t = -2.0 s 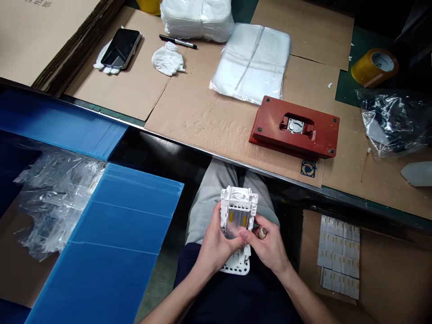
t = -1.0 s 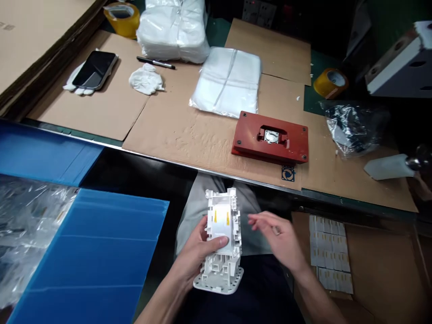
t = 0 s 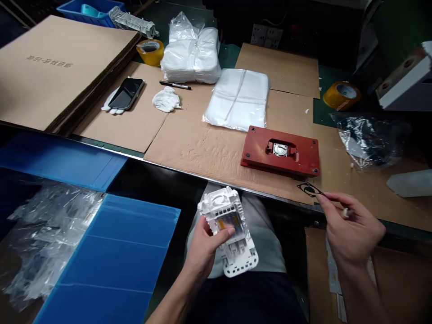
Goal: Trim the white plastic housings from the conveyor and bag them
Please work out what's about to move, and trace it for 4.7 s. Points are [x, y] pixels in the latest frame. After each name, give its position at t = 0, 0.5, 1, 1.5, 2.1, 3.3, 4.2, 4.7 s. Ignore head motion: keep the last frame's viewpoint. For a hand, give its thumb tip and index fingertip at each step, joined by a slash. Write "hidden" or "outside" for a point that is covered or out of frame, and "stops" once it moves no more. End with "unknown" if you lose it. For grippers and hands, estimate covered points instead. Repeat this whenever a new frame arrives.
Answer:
white plastic housing with yellow-marked label: [229, 231] [223, 236] [224, 236] [225, 236] [227, 236] [223, 234] [329, 127] [307, 121]
utility knife: [346, 213] [270, 246] [269, 244] [271, 244] [270, 243] [278, 243] [430, 126] hidden
dark square cut-out plate: [309, 189] [228, 240] [228, 236] [229, 236] [230, 237] [219, 230] hidden hidden
left hand: [235, 227]/[224, 212] [232, 242]/[221, 240] [230, 238]/[224, 239] [229, 237]/[225, 238] [231, 239]/[226, 239] [235, 239]/[225, 230] [217, 221]/[217, 208] [215, 218]/[216, 208]
right hand: [317, 197]/[320, 196] [242, 240]/[251, 227] [241, 236]/[249, 225] [244, 236]/[253, 226] [241, 236]/[250, 225] [257, 229]/[259, 217] [373, 126]/[383, 86] [318, 133]/[317, 80]

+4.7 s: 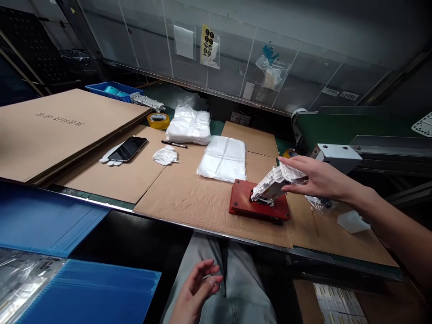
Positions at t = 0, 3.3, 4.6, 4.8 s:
white plastic housing with yellow-marked label: [277, 182] [204, 291] [242, 309] outside
utility knife: hidden hidden outside [295, 320]
clear plastic bag: hidden [258, 204] [297, 294] [265, 277]
left hand: [214, 271]/[212, 261] [199, 311]/[209, 268] outside/[244, 290] [239, 322]/[231, 285]
right hand: [284, 190]/[277, 159] [241, 221]/[245, 215] outside [286, 310]/[262, 323]

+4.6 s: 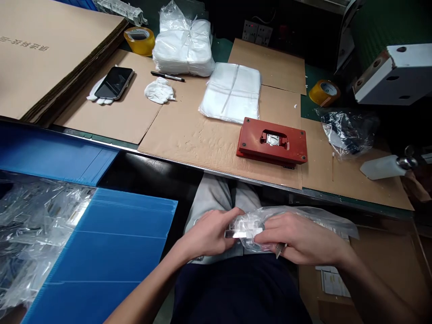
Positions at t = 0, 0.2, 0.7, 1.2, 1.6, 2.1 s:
white plastic housing with yellow-marked label: [242, 229] [221, 241] [230, 229] [236, 229] [225, 232] [205, 218]
utility knife: [281, 250] [289, 239] [273, 254] [260, 234] [250, 243] [301, 251]
clear plastic bag: [297, 222] [266, 209] [240, 211] [227, 220] [223, 222] [218, 237]
left hand: [231, 240]/[245, 216] [238, 237]/[232, 212] [215, 207]/[223, 218] [228, 227]/[228, 246] [195, 211]/[203, 214] [190, 213]/[209, 207]
right hand: [274, 244]/[264, 254] [282, 232]/[259, 239] [244, 276]/[241, 258] [238, 237]/[236, 231] [226, 248]/[228, 247] [272, 239]/[266, 237]

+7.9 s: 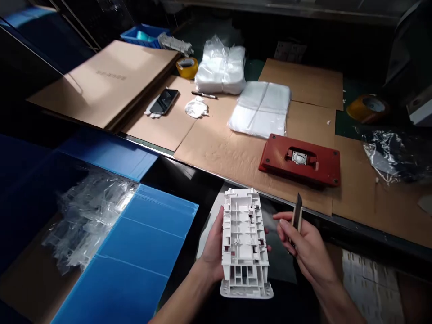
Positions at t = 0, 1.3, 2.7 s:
utility knife: [296, 221] [285, 217] [285, 219]
white ribbed plastic housing: [244, 243] [249, 251] [230, 220]
left hand: [226, 206]/[262, 217] [231, 209]/[266, 218] [220, 212]/[238, 206]
right hand: [281, 222]/[275, 221] [267, 228]/[268, 221] [281, 210]/[275, 208]

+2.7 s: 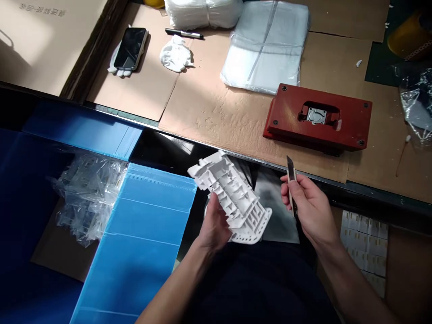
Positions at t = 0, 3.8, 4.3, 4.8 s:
utility knife: [293, 191] [279, 201] [286, 194] [260, 199]
white ribbed plastic housing: [229, 196] hidden [212, 191] [242, 206]
right hand: [288, 182]/[281, 179] [297, 208]/[284, 197] [289, 202]/[278, 187] [260, 279]/[233, 247]

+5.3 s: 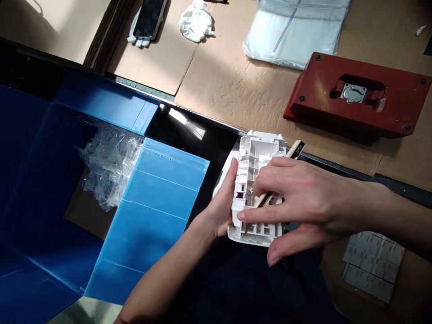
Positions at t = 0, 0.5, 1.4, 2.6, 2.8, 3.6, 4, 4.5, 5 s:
utility knife: [275, 177] [280, 176] [297, 166] [277, 186] [285, 180] [281, 184] [280, 185] [274, 189] [283, 194]
white ribbed plastic housing: [258, 188] [260, 189] [217, 159] [202, 152] [202, 152] [200, 153] [199, 153] [196, 152] [185, 146]
left hand: [237, 159]/[270, 167] [240, 161]/[277, 168] [205, 143]/[223, 145] [231, 158]/[208, 133] [230, 159]/[208, 132] [228, 162]/[202, 135] [229, 158]/[201, 134] [229, 158]/[198, 133] [220, 151]/[190, 125]
right hand: [272, 262]/[242, 223] [272, 260]/[247, 221] [289, 163]/[286, 155] [266, 189]/[270, 171] [266, 188]/[275, 163] [260, 196]/[273, 168] [257, 201]/[272, 169] [256, 198]/[266, 177] [271, 194]/[274, 197]

